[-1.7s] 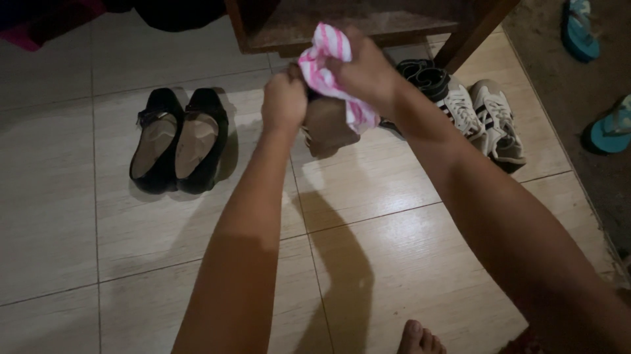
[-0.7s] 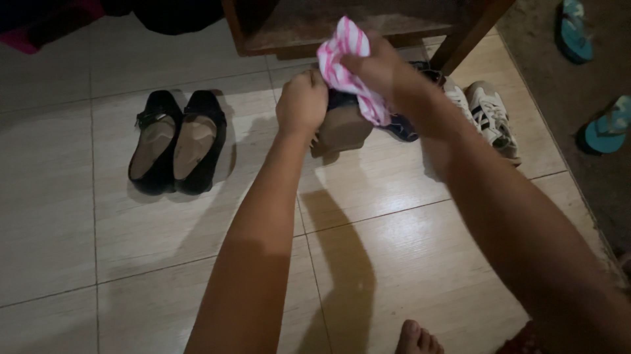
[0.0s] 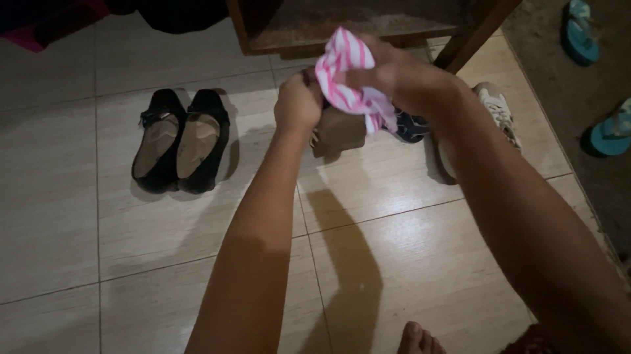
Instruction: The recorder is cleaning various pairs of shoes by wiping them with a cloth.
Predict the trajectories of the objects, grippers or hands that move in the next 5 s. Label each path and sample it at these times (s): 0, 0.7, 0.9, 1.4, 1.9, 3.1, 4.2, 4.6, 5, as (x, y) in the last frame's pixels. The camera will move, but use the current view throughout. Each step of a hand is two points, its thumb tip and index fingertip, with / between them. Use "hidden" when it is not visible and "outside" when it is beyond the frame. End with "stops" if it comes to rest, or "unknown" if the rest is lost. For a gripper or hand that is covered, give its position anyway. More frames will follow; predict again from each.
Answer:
pink and white striped cloth: (345, 71) (343, 67) (352, 61) (361, 71) (342, 53) (344, 79) (356, 92) (345, 58) (373, 92)
black sneaker with white trim and brown sole: (337, 122) (342, 122) (346, 120) (340, 119) (337, 111) (327, 113) (335, 123) (340, 115) (343, 117)
left hand: (315, 77)/(315, 78) (323, 75)/(319, 85) (327, 68)/(329, 90) (315, 64)/(318, 87) (304, 62)/(312, 78) (295, 68)/(298, 82) (309, 73)/(312, 86) (312, 66)/(315, 83) (315, 67)/(322, 84)
right hand: (338, 81)/(350, 39) (339, 80)/(350, 43) (343, 61)/(344, 41) (359, 72)/(351, 42) (342, 53)/(338, 36) (335, 69)/(327, 54) (352, 84)/(337, 73) (342, 48)/(333, 48) (363, 76)/(357, 70)

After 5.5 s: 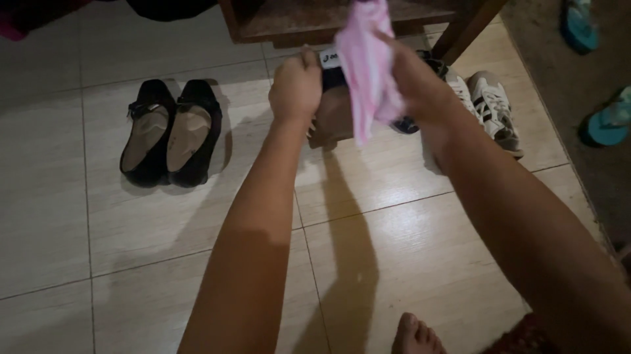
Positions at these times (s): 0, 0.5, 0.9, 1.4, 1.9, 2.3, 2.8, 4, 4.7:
pink and white striped cloth: (367, 67) (356, 56) (364, 64) (363, 67) (349, 56) (339, 73) (329, 86) (335, 83) (343, 79)
black sneaker with white trim and brown sole: (335, 102) (339, 107) (336, 106) (331, 102) (336, 115) (323, 125) hidden (363, 108) hidden
left hand: (308, 46)/(317, 72) (314, 46)/(319, 62) (316, 46)/(322, 66) (314, 43)/(321, 66) (309, 46)/(315, 68) (308, 45)/(313, 68) (313, 53)/(319, 68) (322, 53)/(321, 73) (299, 48)/(303, 66)
right hand: (369, 31)/(354, 56) (353, 32)/(348, 34) (361, 57)/(346, 53) (373, 47)/(353, 49) (347, 35)/(340, 23) (341, 56)/(328, 41) (331, 72)/(322, 51) (350, 48)/(334, 42) (350, 56)/(338, 43)

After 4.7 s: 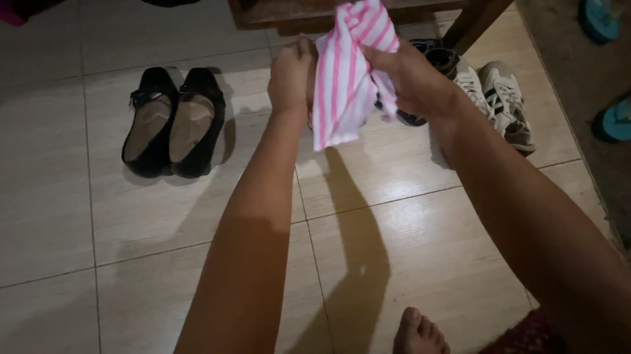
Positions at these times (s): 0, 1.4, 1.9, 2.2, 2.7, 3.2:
pink and white striped cloth: (349, 71) (321, 42) (303, 41) (389, 23) (316, 56) (354, 35)
black sneaker with white trim and brown sole: hidden (336, 93) (332, 91) (333, 81) (308, 96) (339, 99)
left hand: (305, 38)/(309, 57) (299, 34)/(304, 43) (298, 41)/(300, 47) (289, 36)/(302, 55) (281, 52)/(285, 55) (310, 47)/(316, 70)
right hand: (358, 47)/(345, 34) (353, 52)/(329, 40) (339, 24)/(327, 24) (384, 31)/(390, 3) (306, 42)/(303, 20) (345, 12)/(347, 9)

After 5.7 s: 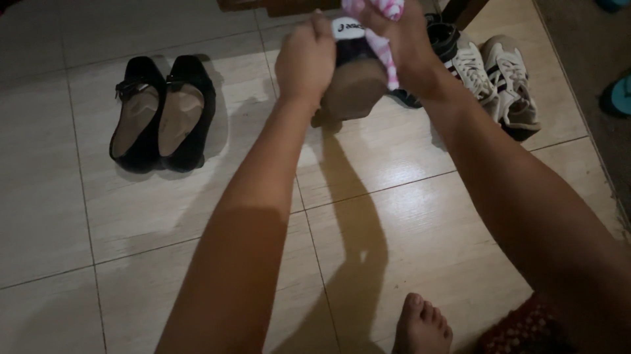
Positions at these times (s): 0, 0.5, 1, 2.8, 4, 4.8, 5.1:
pink and white striped cloth: (381, 31) (341, 22) (367, 18) (343, 45) (357, 9) (342, 51) (353, 86)
black sneaker with white trim and brown sole: (353, 75) (344, 91) (354, 82) (326, 92) (334, 69) (255, 107) (267, 97)
left hand: (319, 13)/(325, 34) (323, 28)/(318, 32) (325, 24)/(328, 46) (300, 24)/(309, 39) (291, 15)/(304, 39) (204, 88)/(212, 86) (207, 73)/(221, 75)
right hand: (356, 8)/(349, 13) (326, 35)/(339, 15) (349, 6)/(349, 7) (327, 24)/(326, 19) outside/(355, 3) (339, 44)/(331, 48) (347, 90)/(351, 69)

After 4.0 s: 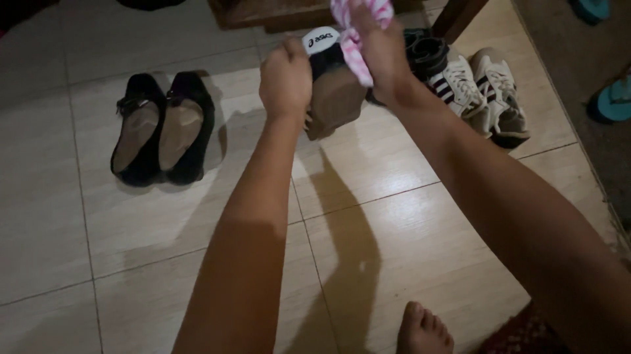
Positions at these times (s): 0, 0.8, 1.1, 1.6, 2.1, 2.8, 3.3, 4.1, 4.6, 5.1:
pink and white striped cloth: (355, 28) (340, 67) (352, 100) (394, 108) (442, 100) (384, 108) (343, 130) (383, 92) (290, 139) (290, 134)
black sneaker with white trim and brown sole: (333, 85) (256, 120) (268, 111) (279, 98) (364, 112) (330, 153) (349, 145) (338, 144) (346, 146) (345, 148)
left hand: (290, 34)/(303, 55) (206, 103)/(214, 100) (209, 89)/(223, 90) (216, 62)/(221, 70) (362, 185)/(363, 166) (334, 133)/(324, 144) (327, 119)/(335, 131) (345, 144)/(340, 157) (354, 152)/(346, 154) (340, 139)/(343, 134)
right hand: (358, 11)/(352, 22) (337, 61)/(330, 64) (346, 104)/(350, 83) (394, 100)/(403, 87) (449, 88)/(441, 84) (381, 112)/(390, 87) (346, 148)/(354, 123) (381, 91)/(393, 80) (291, 150)/(294, 136) (293, 153)/(299, 137)

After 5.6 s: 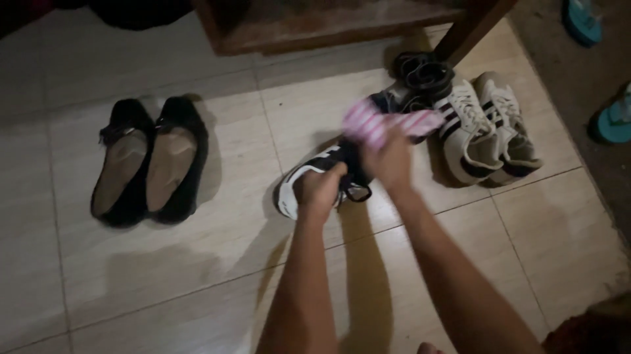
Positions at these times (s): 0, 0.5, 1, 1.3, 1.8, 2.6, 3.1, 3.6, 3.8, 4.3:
pink and white striped cloth: (379, 123) (362, 119) (387, 125) (374, 128) (374, 145) (375, 125) (375, 117) (378, 148) (387, 126) (383, 132)
left hand: (344, 167)/(338, 177) (341, 152)/(333, 160) (339, 148)/(331, 155) (339, 148)/(331, 154) (340, 147)/(329, 155) stops
right hand: (368, 140)/(379, 123) (359, 138)/(362, 124) (375, 146)/(389, 114) (367, 147)/(364, 122) (377, 159)/(384, 136) (372, 130)/(387, 115) (370, 127)/(383, 113) (376, 156)/(392, 138) (385, 127)/(397, 119) (382, 136)/(396, 125)

